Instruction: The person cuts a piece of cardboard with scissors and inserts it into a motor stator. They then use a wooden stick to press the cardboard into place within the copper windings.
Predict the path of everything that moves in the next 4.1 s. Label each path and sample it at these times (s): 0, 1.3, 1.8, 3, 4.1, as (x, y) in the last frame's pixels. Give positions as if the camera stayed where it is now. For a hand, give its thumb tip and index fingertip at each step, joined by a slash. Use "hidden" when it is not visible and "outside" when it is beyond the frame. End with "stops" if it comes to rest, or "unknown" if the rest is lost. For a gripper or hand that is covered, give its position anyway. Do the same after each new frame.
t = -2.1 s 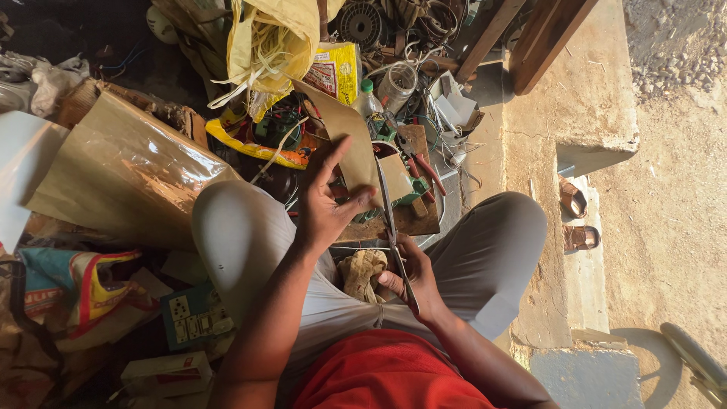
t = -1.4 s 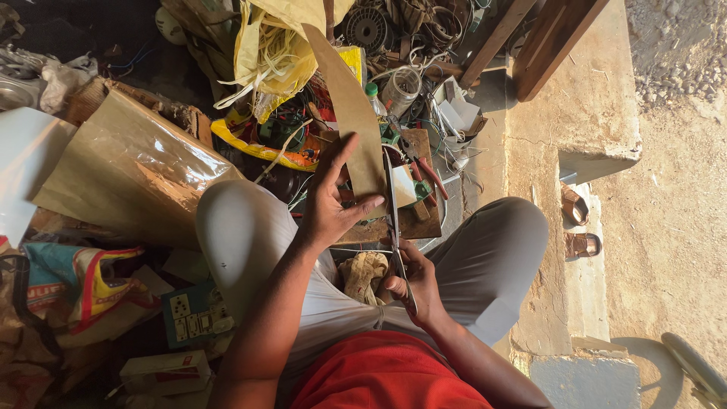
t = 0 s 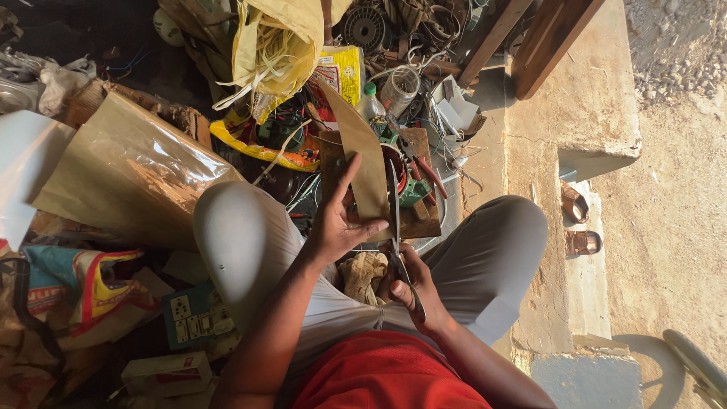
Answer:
brown cardboard strip: (359, 153) (329, 200) (309, 186) (314, 142) (332, 161)
large metal scissors: (396, 241) (405, 228) (398, 198) (385, 245) (382, 249)
left hand: (384, 225)/(357, 156) (349, 219)/(347, 213) (320, 209)/(334, 186) (358, 222)/(316, 153) (373, 241)/(332, 167)
right hand: (396, 289)/(381, 252) (398, 276)/(394, 249) (367, 242)/(386, 219) (383, 289)/(383, 250) (392, 293)/(375, 259)

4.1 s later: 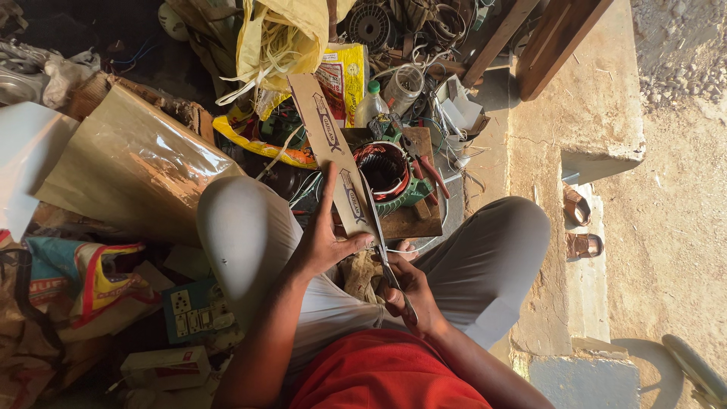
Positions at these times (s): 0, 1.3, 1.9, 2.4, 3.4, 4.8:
brown cardboard strip: (333, 159) (363, 194) (367, 208) (375, 222) (368, 245) (372, 258)
large metal scissors: (382, 248) (389, 242) (389, 238) (394, 233) (384, 246) (385, 240)
left hand: (372, 239)/(333, 165) (390, 282)/(362, 206) (390, 297)/(366, 217) (397, 314)/(369, 232) (367, 243)/(349, 196) (374, 242)/(355, 202)
right hand: (390, 292)/(374, 258) (404, 283)/(380, 262) (401, 283)/(379, 259) (406, 278)/(380, 253) (380, 293)/(375, 256) (399, 292)/(371, 259)

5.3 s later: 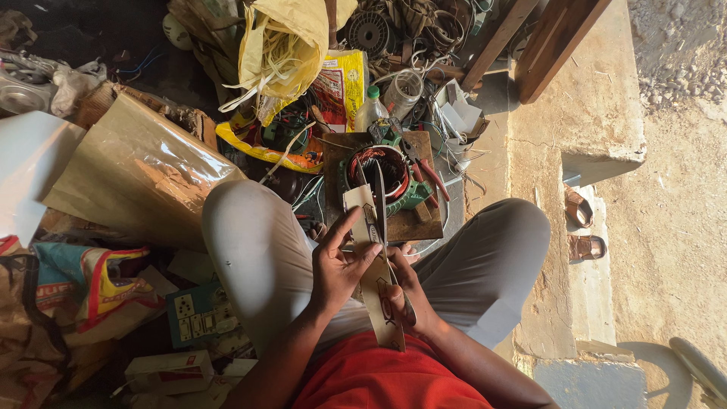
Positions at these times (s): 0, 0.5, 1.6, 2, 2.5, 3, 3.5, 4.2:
brown cardboard strip: (374, 268) (372, 268) (383, 278) (326, 217) (315, 193) (328, 193) (332, 197) (365, 230)
large metal scissors: (383, 239) (383, 236) (394, 224) (421, 215) (449, 126) (402, 140) (404, 142) (398, 115)
left hand: (375, 247)/(357, 209) (379, 255)/(361, 215) (394, 278)/(380, 233) (326, 206)/(260, 170) (313, 186)/(298, 174) (317, 181)/(317, 179) (322, 182)/(327, 182) (375, 216)/(371, 192)
right hand: (395, 293)/(373, 256) (398, 289)/(371, 254) (411, 288)/(383, 247) (403, 254)/(413, 223) (452, 164)/(466, 145) (415, 192)/(420, 158) (425, 169)/(426, 161) (403, 198)/(395, 179)

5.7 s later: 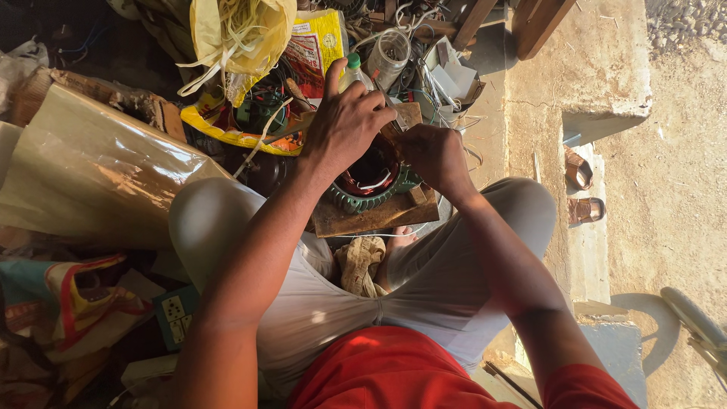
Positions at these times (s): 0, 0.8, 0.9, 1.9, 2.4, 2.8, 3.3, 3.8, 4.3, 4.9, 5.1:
brown cardboard strip: (389, 132) (315, 73) (314, 71) (314, 87) (315, 85) (318, 93) (313, 87) (338, 70) (397, 119) (417, 117) (417, 116)
left hand: (380, 111)/(390, 113) (378, 110)/(383, 114) (376, 112)/(377, 119) (372, 111)/(373, 125) (380, 118)/(382, 124) (384, 118)/(385, 122) (388, 116)/(389, 115) (371, 136)/(370, 141) (378, 161)/(387, 139) (367, 139)/(387, 137) (379, 131)/(388, 129)
right hand: (405, 147)/(401, 137) (399, 139)/(399, 133) (396, 137)/(398, 132) (393, 142)/(394, 135) (403, 138)/(399, 137) (403, 141)/(397, 137) (404, 140)/(402, 133) (402, 140)/(403, 138) (405, 146)/(411, 144) (402, 161)/(410, 159) (400, 159)/(407, 157)

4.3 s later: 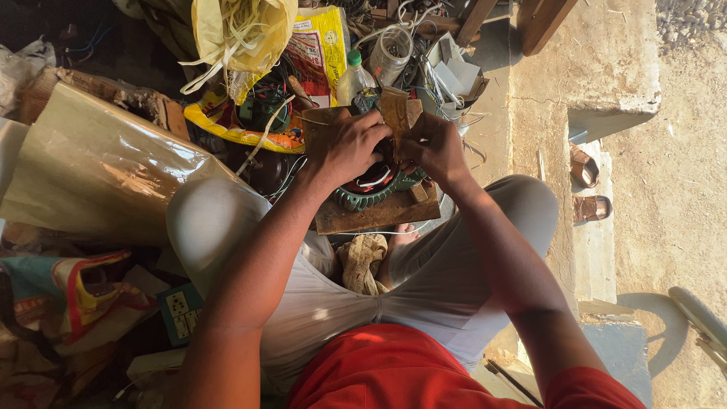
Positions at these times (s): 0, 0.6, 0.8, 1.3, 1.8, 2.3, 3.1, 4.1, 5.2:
brown cardboard strip: (394, 116) (414, 114) (414, 113) (413, 110) (416, 107) (444, 85) (337, 86) (347, 67) (365, 67)
left hand: (376, 158)/(384, 137) (364, 137)/(385, 134) (376, 128)/(386, 127) (369, 131)/(382, 131) (374, 124)/(384, 102) (400, 104)/(385, 119) (390, 104)/(376, 121) (394, 104)/(381, 119) (398, 113)/(385, 120)
right hand: (402, 143)/(408, 141) (399, 158)/(407, 156) (398, 156)/(404, 154) (397, 158)/(401, 160) (398, 153)/(392, 149) (404, 157)/(395, 154) (401, 149)/(392, 148) (398, 149)/(388, 140) (397, 155)/(398, 142)

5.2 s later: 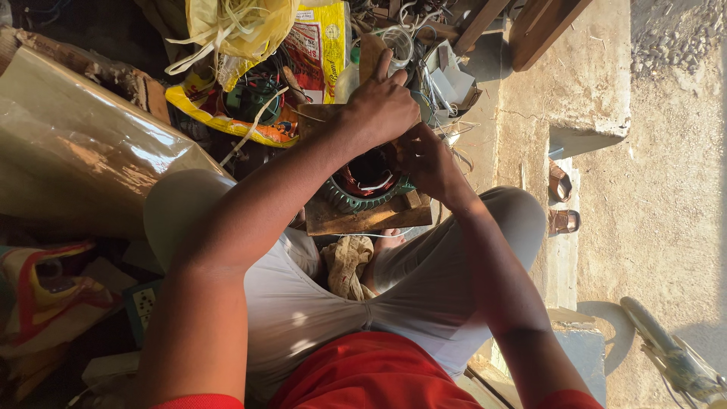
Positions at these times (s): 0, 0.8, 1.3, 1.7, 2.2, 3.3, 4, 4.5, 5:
brown cardboard strip: (370, 62) (353, 66) (358, 61) (368, 50) (353, 65) (328, 75) (352, 58) (341, 59) (341, 57)
left hand: (400, 112)/(385, 119) (395, 109)/(383, 117) (390, 136)/(383, 123) (390, 121)/(389, 119) (386, 124)/(375, 119) (394, 108)/(381, 122) (393, 109)/(385, 119) (383, 106)/(373, 119) (383, 114)/(386, 124)

